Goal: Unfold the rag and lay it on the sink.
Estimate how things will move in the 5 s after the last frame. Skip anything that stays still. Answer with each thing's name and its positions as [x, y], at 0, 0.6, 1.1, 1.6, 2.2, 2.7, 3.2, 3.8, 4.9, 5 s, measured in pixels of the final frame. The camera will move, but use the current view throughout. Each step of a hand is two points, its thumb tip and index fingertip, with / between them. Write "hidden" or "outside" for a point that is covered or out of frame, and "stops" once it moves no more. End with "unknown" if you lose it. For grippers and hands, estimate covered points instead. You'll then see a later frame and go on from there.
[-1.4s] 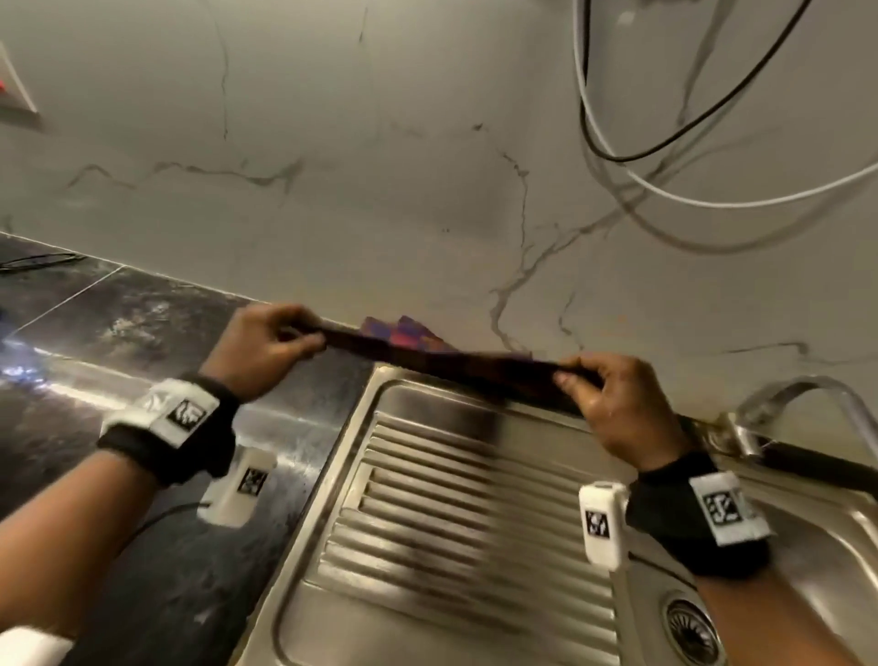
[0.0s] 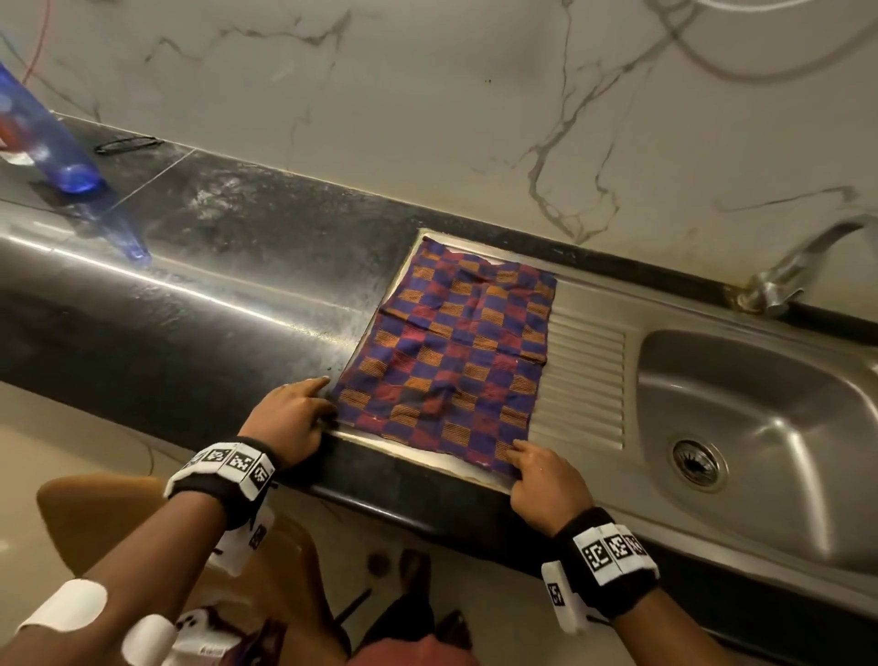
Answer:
purple and orange checkered rag: [451, 352] [460, 341] [460, 343] [458, 341] [465, 342] [465, 346] [465, 346] [471, 351] stops
left hand: [324, 424]/[340, 408] [420, 369]/[414, 336] [427, 393]/[408, 336] [420, 415]/[430, 380] [424, 402]/[408, 333] [427, 384]/[433, 304] [451, 338]/[438, 289] [468, 294]/[456, 261] [474, 279]/[455, 249] [473, 283]/[470, 250]
right hand: [515, 477]/[494, 450] [411, 385]/[426, 353] [472, 429]/[498, 375] [427, 415]/[450, 414] [528, 435]/[528, 427] [455, 377]/[465, 327] [522, 341]/[541, 310] [487, 301]/[503, 277] [517, 297]/[538, 273] [505, 292]/[527, 260]

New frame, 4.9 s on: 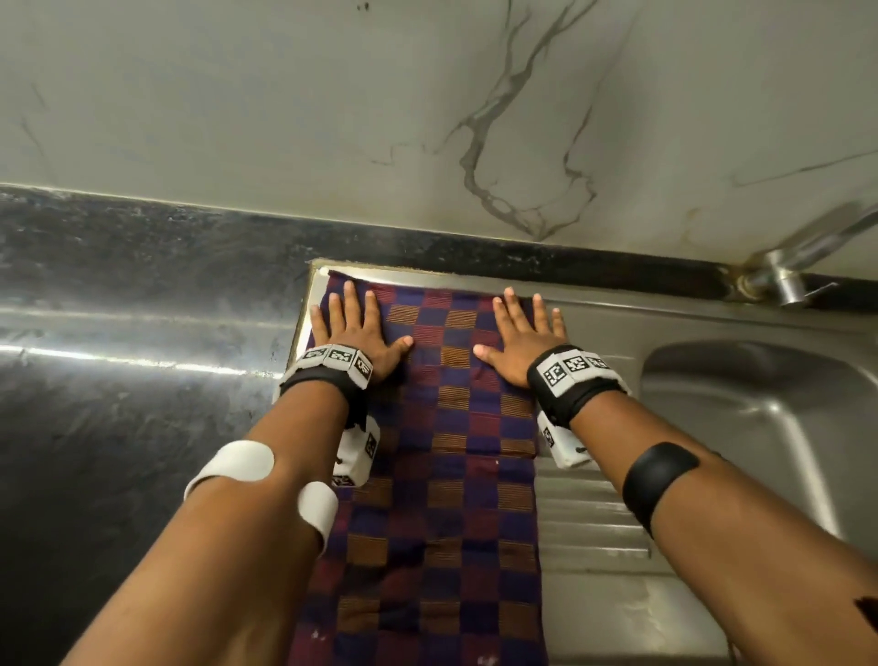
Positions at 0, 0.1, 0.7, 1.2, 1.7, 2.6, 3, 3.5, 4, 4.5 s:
purple and orange checkered rag: [431, 448] [427, 448] [431, 453] [428, 457] [425, 463] [422, 474] [418, 483] [423, 507] [424, 510] [452, 516]
left hand: [410, 335]/[372, 287] [410, 344]/[395, 288] [419, 373]/[397, 322] [399, 442]/[386, 389] [408, 464]/[357, 392] [397, 517]/[382, 448] [389, 576]/[362, 505] outside/[400, 583] [415, 665]/[336, 573] [523, 634]/[465, 550]
right hand: [475, 347]/[496, 298] [458, 349]/[480, 289] [447, 431]/[460, 368] [386, 499]/[395, 424] [450, 501]/[463, 423] [380, 636]/[392, 540] [444, 657]/[444, 554] outside/[420, 627] outside/[538, 619] [632, 622]/[621, 616]

